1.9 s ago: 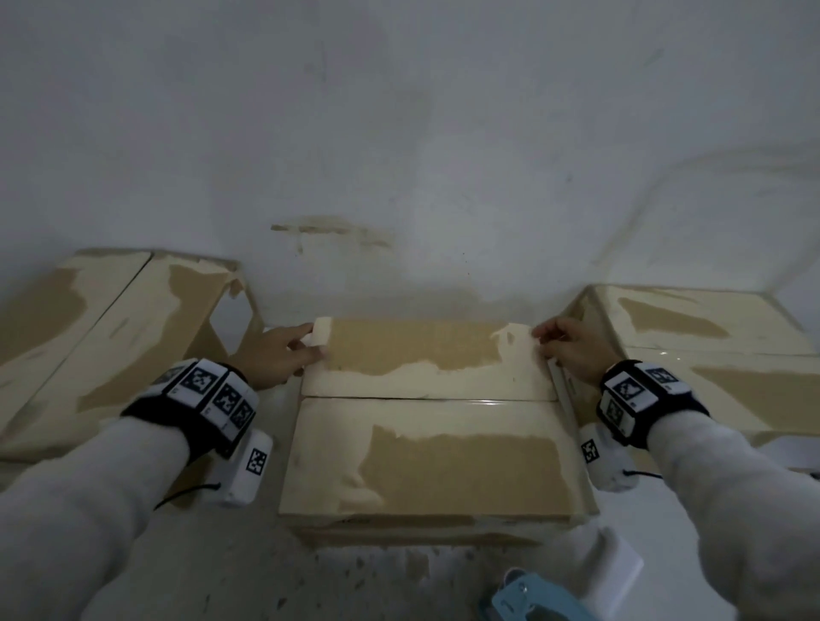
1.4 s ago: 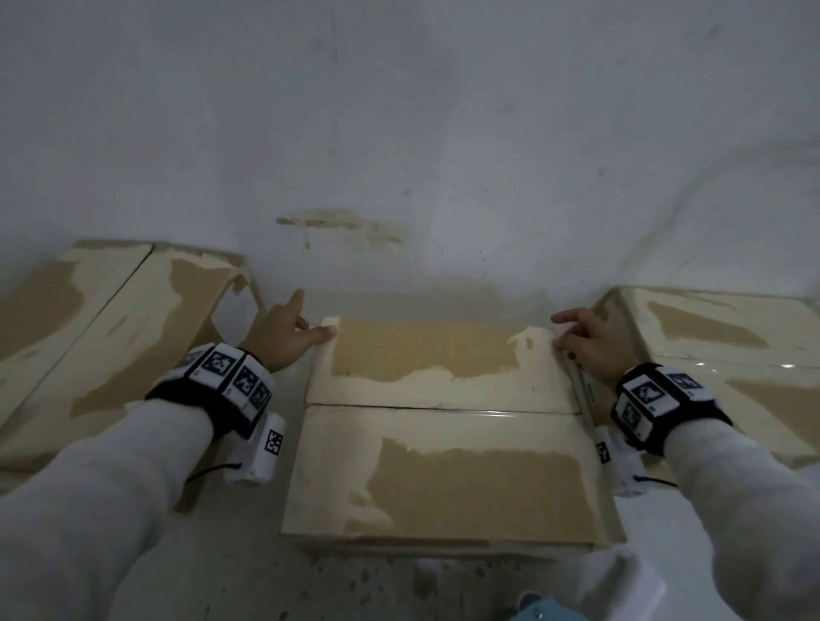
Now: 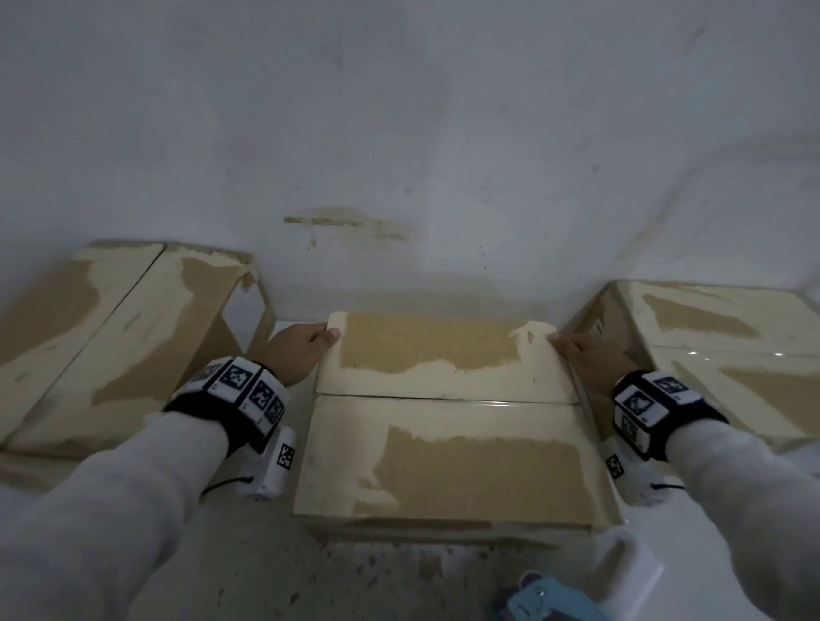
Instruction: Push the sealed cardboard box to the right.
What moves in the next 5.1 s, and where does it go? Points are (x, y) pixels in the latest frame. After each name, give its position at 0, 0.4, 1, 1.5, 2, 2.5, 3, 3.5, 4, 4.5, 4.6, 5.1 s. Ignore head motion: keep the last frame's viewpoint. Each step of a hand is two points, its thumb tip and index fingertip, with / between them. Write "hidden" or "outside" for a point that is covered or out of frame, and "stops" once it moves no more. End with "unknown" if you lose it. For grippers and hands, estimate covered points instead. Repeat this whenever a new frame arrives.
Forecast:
sealed cardboard box with torn patches: (451, 425) (451, 429) (448, 422) (437, 383) (440, 392) (445, 400) stops
left hand: (335, 327)/(329, 346) (353, 355)/(347, 333) (352, 390)/(335, 354) (348, 351)/(337, 325) (322, 403)/(315, 367) (308, 435)/(306, 413) (292, 436)/(298, 430) (293, 430)/(289, 443) (310, 415)/(316, 417) (320, 417)/(308, 402) (319, 419)/(306, 401) (318, 412)/(314, 387)
right hand: (553, 334)/(552, 351) (550, 362)/(547, 345) (562, 407)/(552, 388) (560, 359)/(537, 363) (572, 433)/(563, 405) (579, 470)/(587, 453) (587, 473)/(587, 470) (595, 464)/(611, 481) (588, 454)/(577, 454) (581, 446)/(559, 449) (573, 450)/(562, 441) (574, 435)/(577, 422)

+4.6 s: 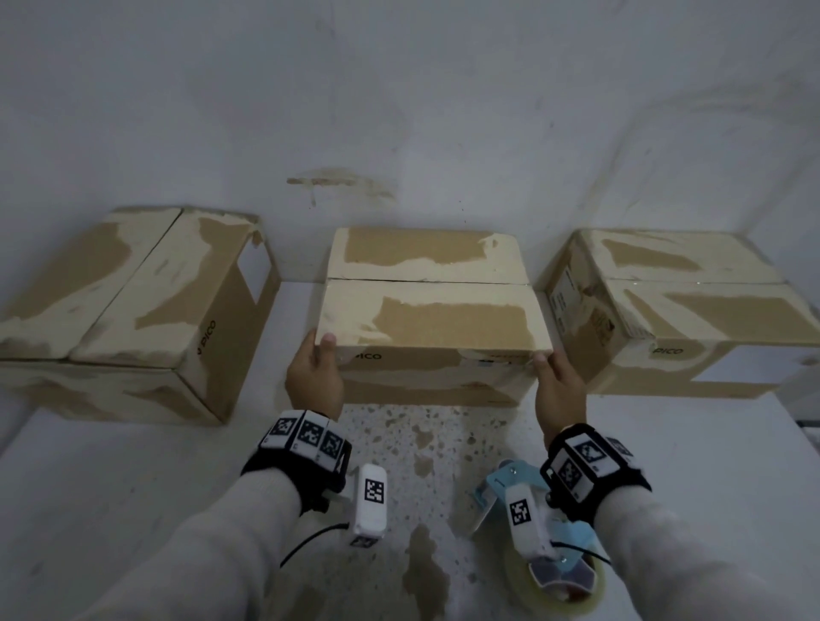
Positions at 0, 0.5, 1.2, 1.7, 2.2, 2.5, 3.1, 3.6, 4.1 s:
sealed cardboard box with torn patches: (433, 315) (430, 314) (430, 318) (430, 312) (431, 313) (428, 316) (468, 311) (501, 302) (513, 305)
left hand: (327, 334)/(314, 326) (325, 331)/(320, 315) (344, 304)/(314, 288) (407, 306)/(356, 261) (418, 324)/(392, 280) (391, 316)/(361, 279) (453, 367)/(431, 284) (486, 353)/(461, 276) (433, 338)/(412, 288)
right hand: (537, 355)/(528, 349) (537, 342)/(542, 337) (523, 316)/(522, 300) (501, 312)/(517, 280) (433, 323)/(448, 287) (471, 314)/(496, 283) (497, 365)/(506, 296) (532, 353)/(534, 284) (460, 348)/(446, 302)

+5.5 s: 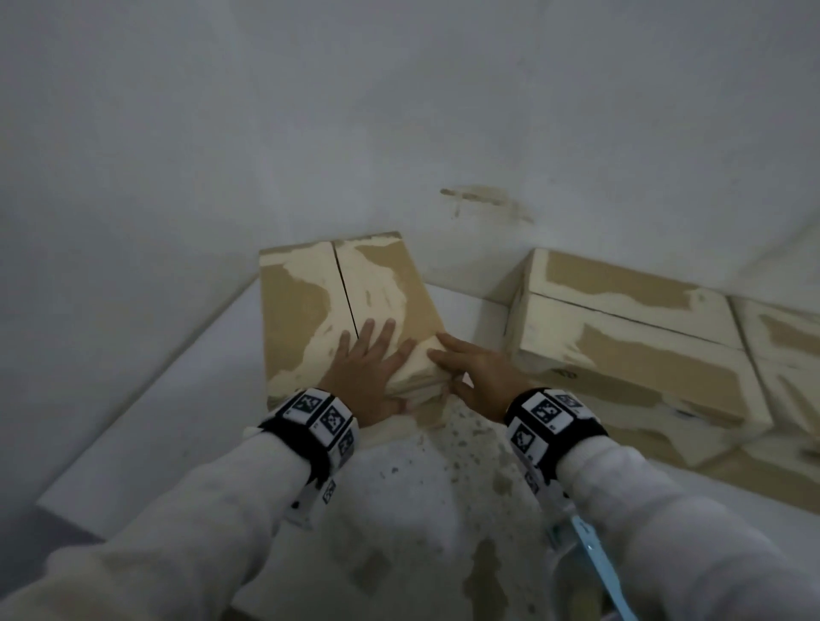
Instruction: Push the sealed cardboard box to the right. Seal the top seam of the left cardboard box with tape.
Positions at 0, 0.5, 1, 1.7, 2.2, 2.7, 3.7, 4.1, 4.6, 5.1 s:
cardboard box with white label: (348, 327) (372, 386) (378, 393) (378, 372) (398, 420) stops
blue tape dispenser with tape roll: (592, 570) (592, 570) (592, 565) (614, 366) (480, 261) (398, 257) (400, 299) (398, 302) (380, 302) (428, 349)
left hand: (414, 402)/(412, 334) (490, 473)/(470, 400) (503, 484)/(478, 407) (493, 432)/(474, 395) (390, 276)/(413, 341) (327, 278)/(338, 271) (313, 295)/(321, 301) (331, 286)/(324, 306) (326, 317)/(329, 318) (328, 313)/(338, 297)
right hand: (447, 384)/(428, 349) (679, 554)/(637, 505) outside/(644, 559) (680, 471)/(643, 443) (486, 329)/(472, 333) (371, 320)/(384, 333) (368, 337)/(383, 357) (372, 344)/(383, 361) (364, 351)/(369, 353) (415, 424)/(425, 438)

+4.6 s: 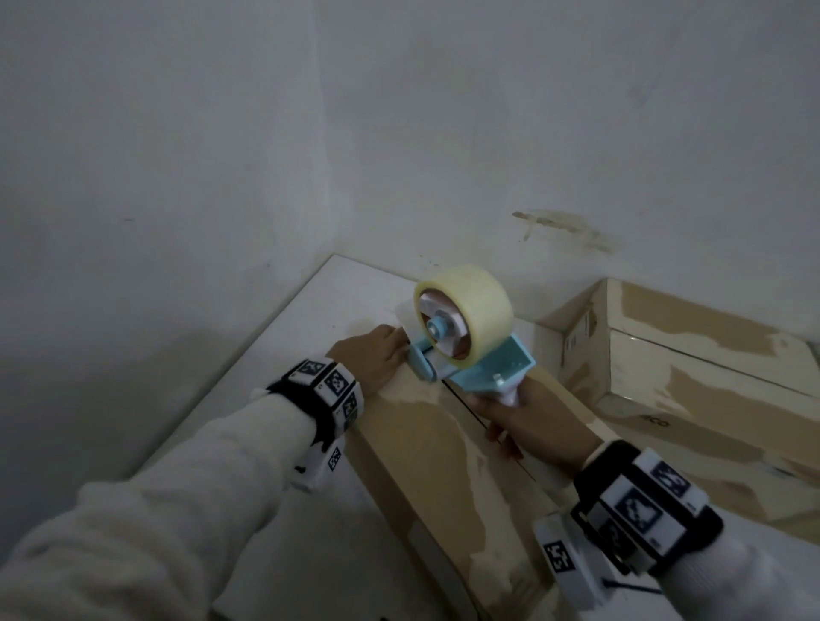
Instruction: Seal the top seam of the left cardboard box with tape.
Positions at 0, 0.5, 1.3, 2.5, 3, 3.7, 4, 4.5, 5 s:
cardboard box with white label: (461, 467) (461, 467) (391, 347) (414, 347) (427, 358) (434, 346) (433, 351) (427, 374) (403, 389)
blue tape dispenser with tape roll: (465, 335) (533, 401) (470, 325) (539, 380) (591, 456) (568, 462) (626, 417) (569, 376) (496, 362)
left hand: (406, 347)/(402, 346) (406, 343)/(411, 324) (485, 454)/(422, 355) (476, 439)/(488, 369) (486, 439)/(480, 363) (502, 413)/(473, 350) (513, 417)/(475, 354) (415, 424)/(435, 365) (380, 311)/(415, 364)
right hand: (469, 395)/(472, 398) (539, 486)/(551, 503) (468, 383)/(481, 404) (537, 458)/(554, 460) (591, 544)/(599, 533) (568, 533)/(587, 529) (609, 485)/(632, 487) (554, 454)/(590, 471) (493, 436)/(509, 439)

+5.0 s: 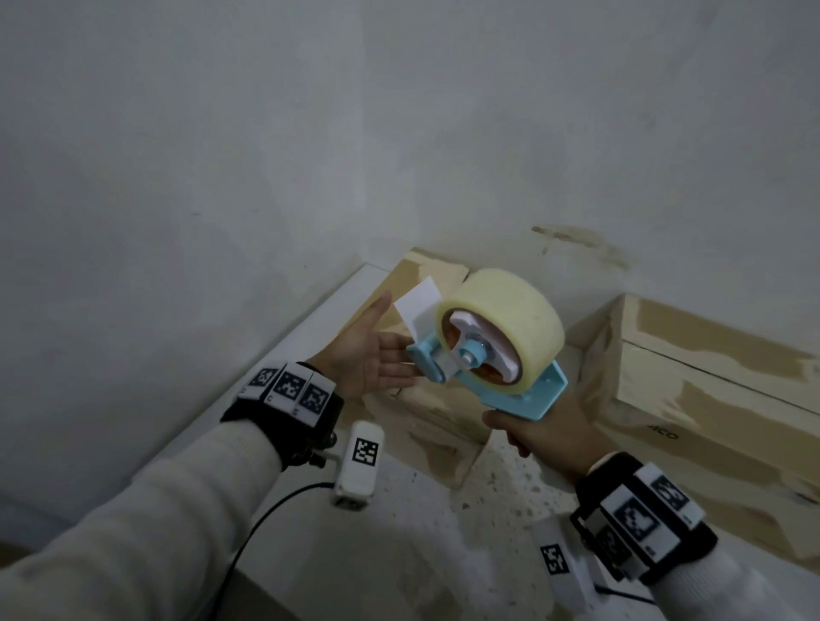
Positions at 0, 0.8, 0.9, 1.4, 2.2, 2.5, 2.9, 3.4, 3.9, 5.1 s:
cardboard box with white label: (416, 378) (416, 378) (416, 378) (416, 378) (416, 378) (416, 378) (426, 356) (445, 358) (437, 352) (421, 348)
blue tape dispenser with tape roll: (492, 348) (467, 369) (463, 368) (437, 371) (436, 368) (432, 370) (536, 412) (584, 455) (594, 451) (551, 456)
left hand: (392, 297)/(423, 351) (326, 322)/(317, 307) (311, 326)/(298, 312) (306, 352)/(286, 346) (332, 333)/(332, 311) (365, 376)/(365, 333) (400, 383)/(352, 326) (406, 381)/(360, 326) (491, 430)/(476, 376) (474, 435)/(457, 378)
right hand: (486, 416)/(499, 418) (451, 427)/(466, 430) (449, 427)/(459, 429) (440, 429)/(435, 409) (443, 427)/(440, 410) (443, 428)/(439, 413) (539, 481)/(549, 478) (590, 519)/(605, 511) (606, 525)/(622, 519) (553, 531)/(575, 533)

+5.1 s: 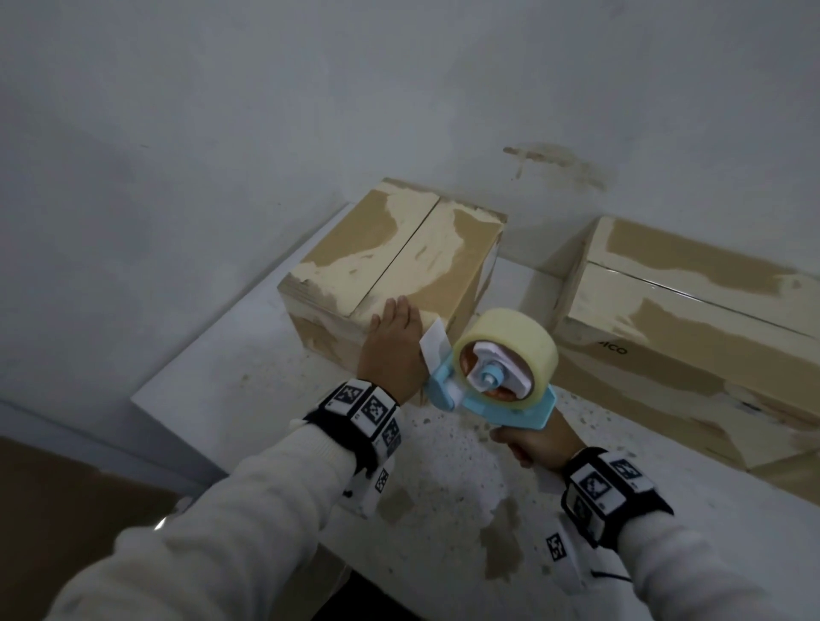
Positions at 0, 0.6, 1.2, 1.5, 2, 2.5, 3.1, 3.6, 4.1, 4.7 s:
cardboard box with white label: (391, 279) (394, 285) (380, 301) (386, 318) (393, 355) stops
blue tape dispenser with tape roll: (497, 371) (544, 347) (531, 314) (541, 263) (542, 241) (533, 251) (534, 299) (528, 297) (522, 294) (517, 280)
left hand: (424, 353)/(410, 301) (391, 373)/(396, 309) (393, 364)/(411, 301) (370, 370)/(419, 333) (475, 175)/(495, 252) (473, 223)/(476, 230) (452, 203)/(458, 202) unknown
right hand: (496, 437)/(511, 437) (534, 413)/(553, 420) (515, 386)/(532, 395) (514, 338)/(528, 344) (509, 313)/(520, 315) (493, 307)/(500, 308) (492, 342)/(503, 351) unknown

